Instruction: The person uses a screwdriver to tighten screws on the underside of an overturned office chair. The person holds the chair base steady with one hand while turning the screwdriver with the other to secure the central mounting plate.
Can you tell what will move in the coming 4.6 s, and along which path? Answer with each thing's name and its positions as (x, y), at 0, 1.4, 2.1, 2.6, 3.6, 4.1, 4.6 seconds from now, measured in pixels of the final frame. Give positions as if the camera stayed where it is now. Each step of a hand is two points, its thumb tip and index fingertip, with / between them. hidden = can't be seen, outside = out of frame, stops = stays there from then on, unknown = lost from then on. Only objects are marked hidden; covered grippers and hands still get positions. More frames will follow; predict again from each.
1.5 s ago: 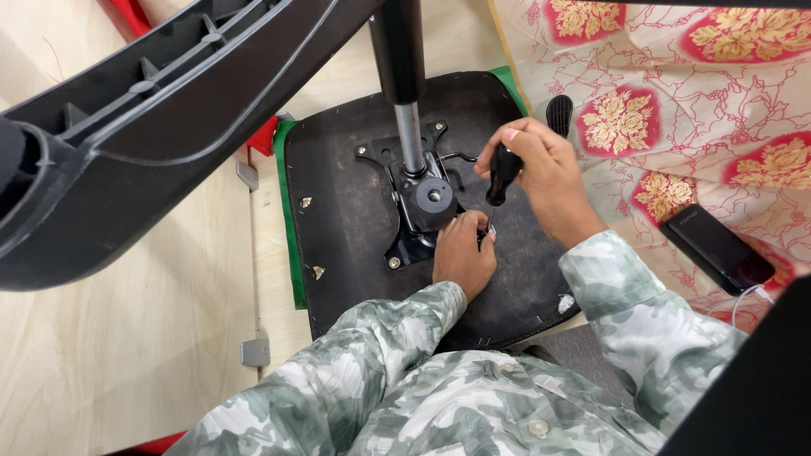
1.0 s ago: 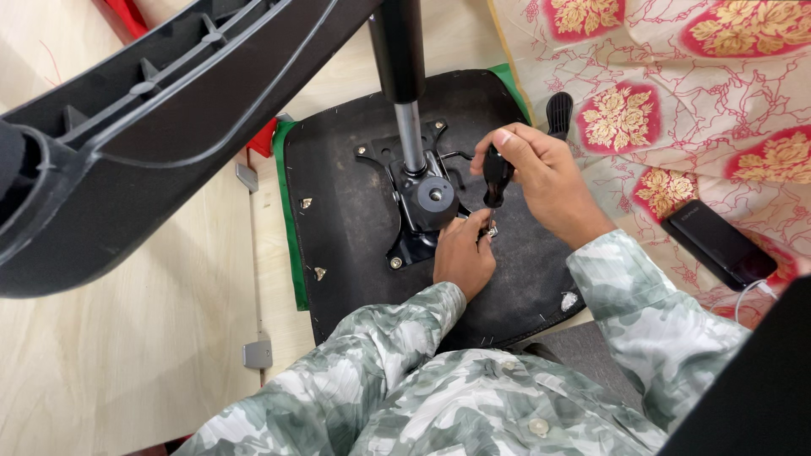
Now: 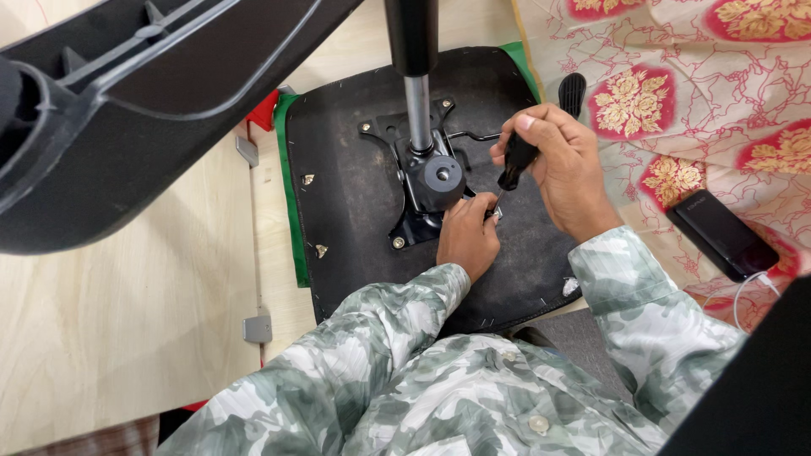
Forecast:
black-handled screwdriver: (511, 171) (532, 173) (511, 168) (516, 164) (516, 162) (522, 164) (517, 157)
left hand: (495, 218)/(495, 204) (503, 215)/(500, 203) (502, 217)/(498, 206) (499, 217)/(499, 206) (492, 218)/(495, 182) (506, 213)/(505, 199) (506, 209)/(505, 198)
right hand: (529, 119)/(517, 128) (546, 125)/(535, 135) (520, 106)/(499, 132) (520, 100)/(514, 110) (539, 103)/(514, 125) (537, 93)/(514, 126) (523, 108)/(519, 118)

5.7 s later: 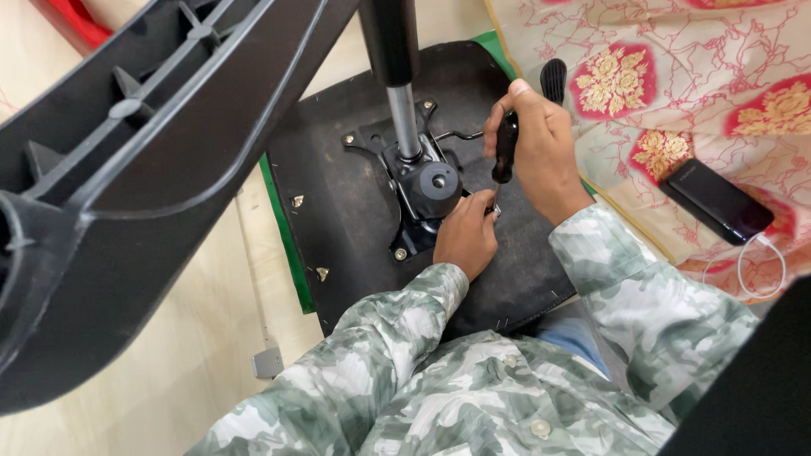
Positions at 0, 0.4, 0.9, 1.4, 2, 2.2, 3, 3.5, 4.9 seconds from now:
left hand: (495, 213)/(494, 196) (497, 213)/(491, 195) (496, 217)/(495, 197) (494, 214)/(493, 201) (496, 213)/(489, 202) (495, 214)/(488, 205) (493, 216)/(487, 204) (494, 218)/(494, 207) (498, 212)/(489, 212)
right hand: (522, 85)/(496, 127) (486, 119)/(488, 123) (539, 86)/(524, 100) (523, 98)/(501, 130) (490, 109)/(489, 112) (513, 110)/(503, 117) (521, 98)/(494, 121) (504, 118)/(502, 123) (493, 119)/(503, 126)

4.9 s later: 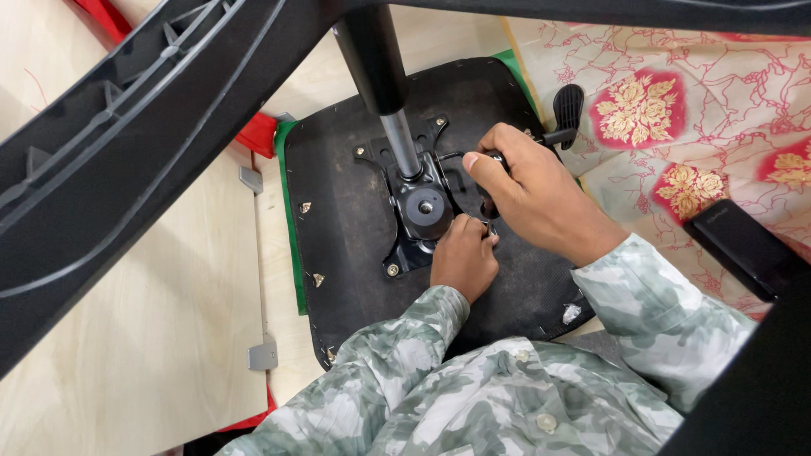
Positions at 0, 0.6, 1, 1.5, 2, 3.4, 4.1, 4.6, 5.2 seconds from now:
black-handled screwdriver: (490, 200) (484, 202) (483, 203) (486, 202) (493, 200) (466, 211) (484, 206) stops
right hand: (473, 158)/(486, 163) (479, 159)/(459, 168) (487, 163)/(474, 171) (491, 151)/(472, 168) (498, 136)/(478, 170) (461, 174)/(456, 176) (501, 142)/(475, 167) (486, 151)/(473, 159) (491, 151)/(468, 185)

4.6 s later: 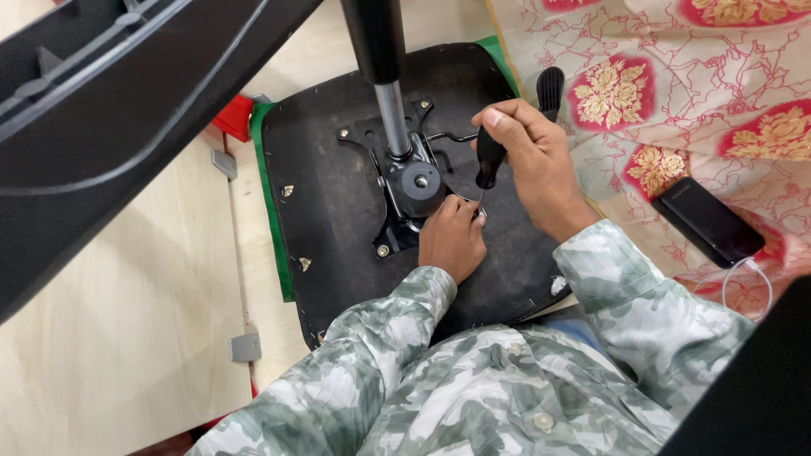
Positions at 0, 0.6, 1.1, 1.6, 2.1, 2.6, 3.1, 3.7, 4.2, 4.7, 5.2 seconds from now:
black-handled screwdriver: (487, 170) (486, 173) (487, 160) (493, 164) (506, 162) (493, 167) (507, 161) (500, 164) (504, 161) (489, 162) (501, 157)
right hand: (494, 115)/(479, 125) (499, 115)/(474, 150) (493, 105)/(484, 117) (498, 103)/(481, 115) (522, 112)/(517, 109) (502, 116)/(478, 131) (533, 90)/(498, 133) (511, 111)/(508, 117) (526, 101)/(505, 120) (496, 98)/(481, 122) (533, 72)/(493, 122)

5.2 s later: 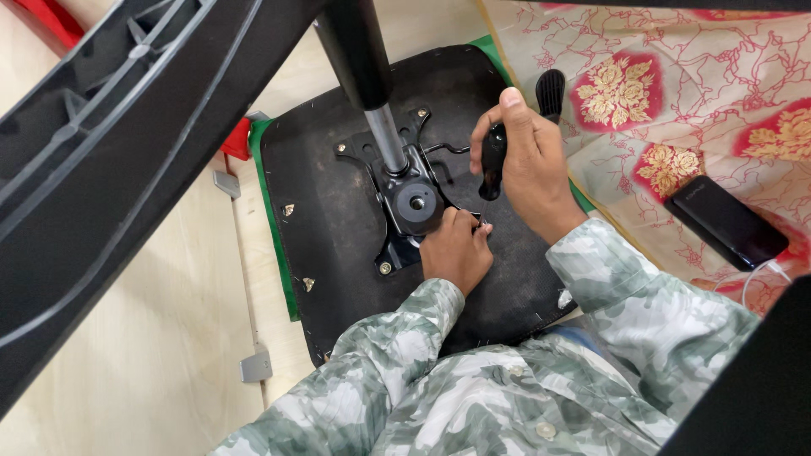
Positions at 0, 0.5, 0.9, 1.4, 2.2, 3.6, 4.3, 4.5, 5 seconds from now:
black-handled screwdriver: (490, 179) (482, 184) (486, 184) (482, 159) (483, 159) (479, 170) (483, 172) (482, 171) (493, 172)
left hand: (488, 227)/(473, 227) (485, 229)/(481, 223) (492, 227)/(477, 221) (491, 234)/(480, 221) (504, 248)/(496, 224) (429, 229)/(444, 221) (476, 196)/(495, 197) (443, 215)/(465, 202) (497, 220)/(485, 206)
right hand: (516, 93)/(480, 143) (475, 138)/(471, 144) (489, 128)/(471, 155) (475, 150)/(465, 160) (471, 157)/(474, 160) (461, 171)/(462, 170) (467, 172)/(467, 172) (466, 173)/(465, 168) (481, 172)/(476, 174)

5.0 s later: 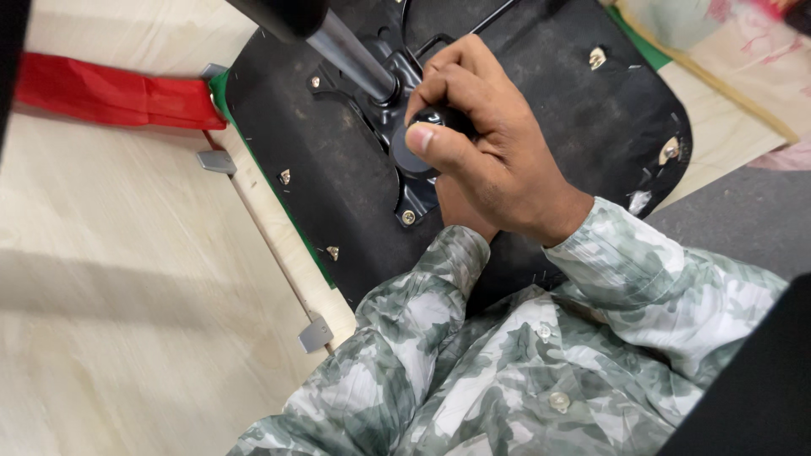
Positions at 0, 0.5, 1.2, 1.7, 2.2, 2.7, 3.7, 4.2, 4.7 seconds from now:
black-handled screwdriver: (440, 124) (479, 120) (461, 117) (455, 109) (473, 111) (463, 113) (449, 113) (439, 118) (457, 100)
left hand: (490, 139)/(475, 117) (499, 155)/(486, 152) (499, 133)/(491, 131) (500, 126)/(486, 131) (499, 132)/(492, 113) (498, 126)/(493, 122) (499, 126)/(491, 122) (500, 122)/(486, 126) (496, 133)/(490, 117)
right hand: (418, 139)/(421, 129) (485, 37)/(464, 83) (439, 53)/(429, 78) (420, 79)/(430, 79) (450, 71)/(445, 56) (444, 50)/(428, 78) (405, 86)/(412, 89) (417, 80)/(419, 109) (424, 6)/(432, 73)

